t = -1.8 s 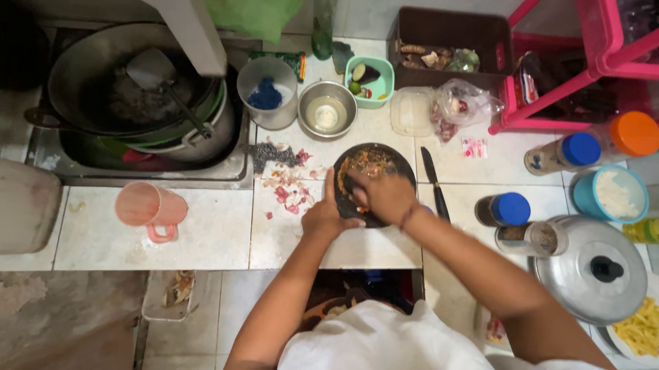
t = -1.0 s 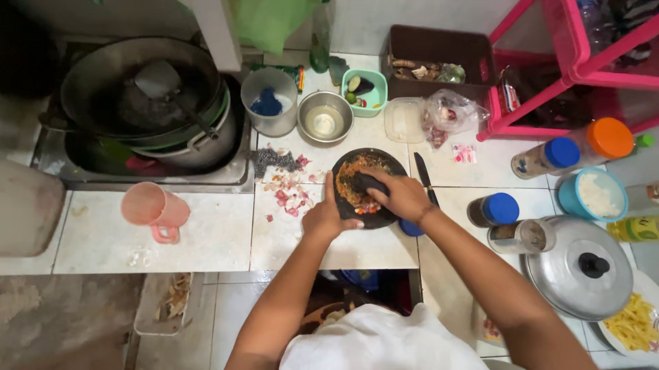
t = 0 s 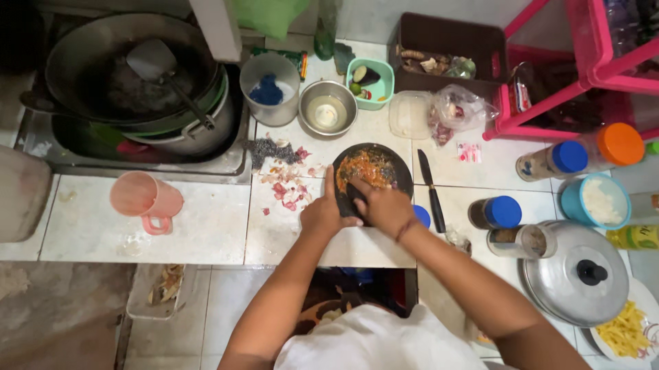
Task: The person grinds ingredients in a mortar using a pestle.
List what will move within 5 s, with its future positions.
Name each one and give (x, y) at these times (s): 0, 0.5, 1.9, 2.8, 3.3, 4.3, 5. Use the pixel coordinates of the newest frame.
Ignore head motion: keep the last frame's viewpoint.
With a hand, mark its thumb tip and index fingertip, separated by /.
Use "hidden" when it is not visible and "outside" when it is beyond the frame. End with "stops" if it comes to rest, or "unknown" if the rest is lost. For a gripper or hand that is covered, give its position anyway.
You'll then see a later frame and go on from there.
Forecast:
dark stone pestle: (357, 193) (359, 195) (358, 194) (353, 185) (355, 184) (363, 176) (369, 173)
right hand: (356, 204)/(350, 181) (356, 208)/(352, 183) (353, 207)/(357, 185) (350, 197)/(352, 174) (352, 193)/(350, 170) (360, 182)/(358, 159) (371, 178)/(361, 161)

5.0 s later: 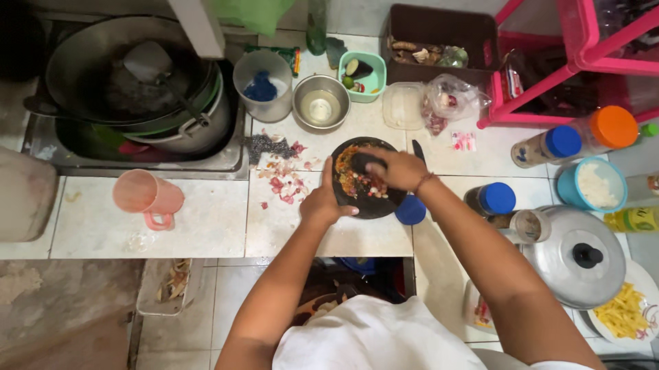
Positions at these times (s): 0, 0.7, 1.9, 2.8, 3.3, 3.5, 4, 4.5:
dark stone pestle: (367, 163) (363, 167) (359, 167) (361, 174) (358, 179) (361, 172) (384, 155) (364, 168)
right hand: (368, 168)/(359, 151) (362, 170)/(360, 152) (357, 181)/(354, 159) (361, 188)/(358, 162) (360, 193)/(357, 168) (357, 174)/(355, 154) (377, 163)/(376, 148) (363, 174)/(366, 155)

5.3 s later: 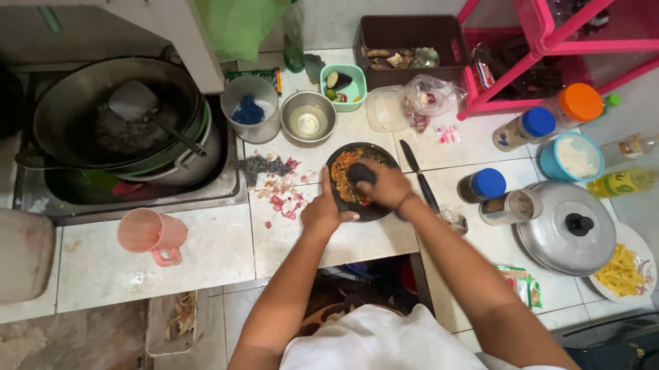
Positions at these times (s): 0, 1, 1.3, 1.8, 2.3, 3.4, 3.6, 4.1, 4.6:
dark stone pestle: (361, 175) (355, 188) (355, 183) (356, 192) (358, 187) (354, 178) (357, 177) (352, 180) (353, 171)
right hand: (362, 188)/(363, 160) (354, 203)/(349, 176) (351, 190)/(346, 166) (356, 204)/(354, 180) (357, 198)/(355, 176) (352, 186)/(345, 167) (349, 191)/(346, 167) (350, 193)/(344, 170) (354, 181)/(350, 159)

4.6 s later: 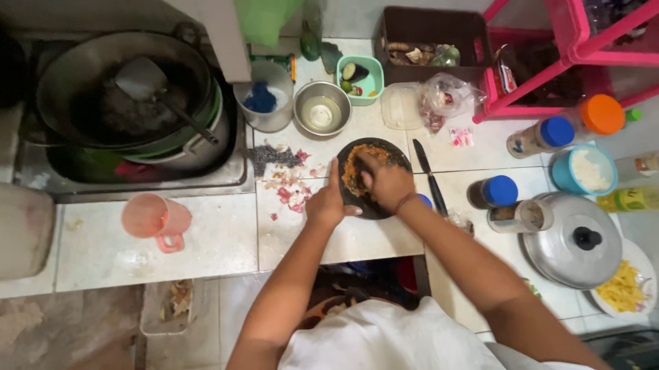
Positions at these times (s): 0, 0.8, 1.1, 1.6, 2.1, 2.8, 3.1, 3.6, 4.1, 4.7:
dark stone pestle: (364, 166) (366, 189) (378, 160) (379, 166) (368, 164) (372, 168) (365, 183) (366, 187) (372, 170) (370, 169)
right hand: (365, 177)/(362, 155) (360, 205)/(355, 181) (373, 163)/(372, 147) (371, 168)/(373, 149) (368, 176)/(368, 151) (371, 170)/(367, 152) (361, 202)/(354, 177) (363, 190)/(359, 168) (373, 173)/(369, 150) (374, 173)/(369, 151)

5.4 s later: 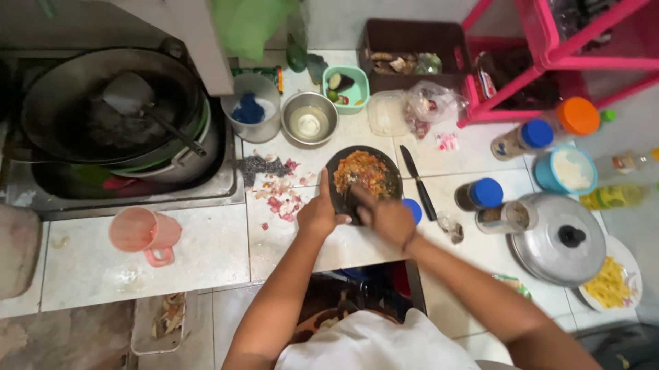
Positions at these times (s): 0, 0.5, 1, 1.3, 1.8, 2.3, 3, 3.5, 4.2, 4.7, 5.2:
dark stone pestle: (357, 199) (358, 197) (357, 201) (358, 198) (355, 206) (355, 196) (375, 204) (360, 180) (358, 207) (355, 193) (356, 184)
left hand: (348, 223)/(318, 167) (348, 223)/(319, 169) (346, 226)/(320, 170) (347, 226)/(320, 171) (348, 225)/(321, 170) (347, 223)/(322, 168) (334, 220)/(329, 163) (347, 228)/(320, 170) stops
right hand: (363, 214)/(358, 188) (359, 210)/(357, 185) (360, 212)/(359, 187) (356, 204)/(349, 181) (359, 217)/(351, 190) (356, 211)/(351, 185) (387, 226)/(369, 205) (355, 185)/(351, 165) (360, 227)/(356, 202) (358, 211)/(356, 187) (359, 189)/(360, 167)

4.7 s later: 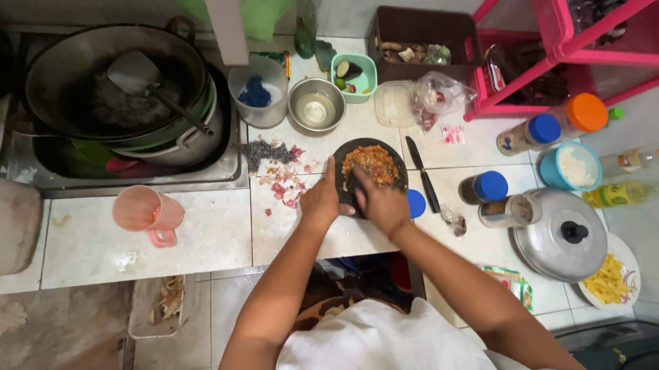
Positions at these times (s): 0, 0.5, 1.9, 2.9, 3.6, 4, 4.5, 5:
dark stone pestle: (358, 181) (360, 171) (366, 177) (370, 188) stops
left hand: (351, 215)/(326, 156) (350, 214)/(327, 155) (352, 216)/(326, 156) (352, 210)/(312, 159) (369, 219)/(320, 173) stops
right hand: (361, 198)/(359, 174) (362, 177)/(364, 154) (367, 190)/(366, 163) (378, 204)/(365, 180) stops

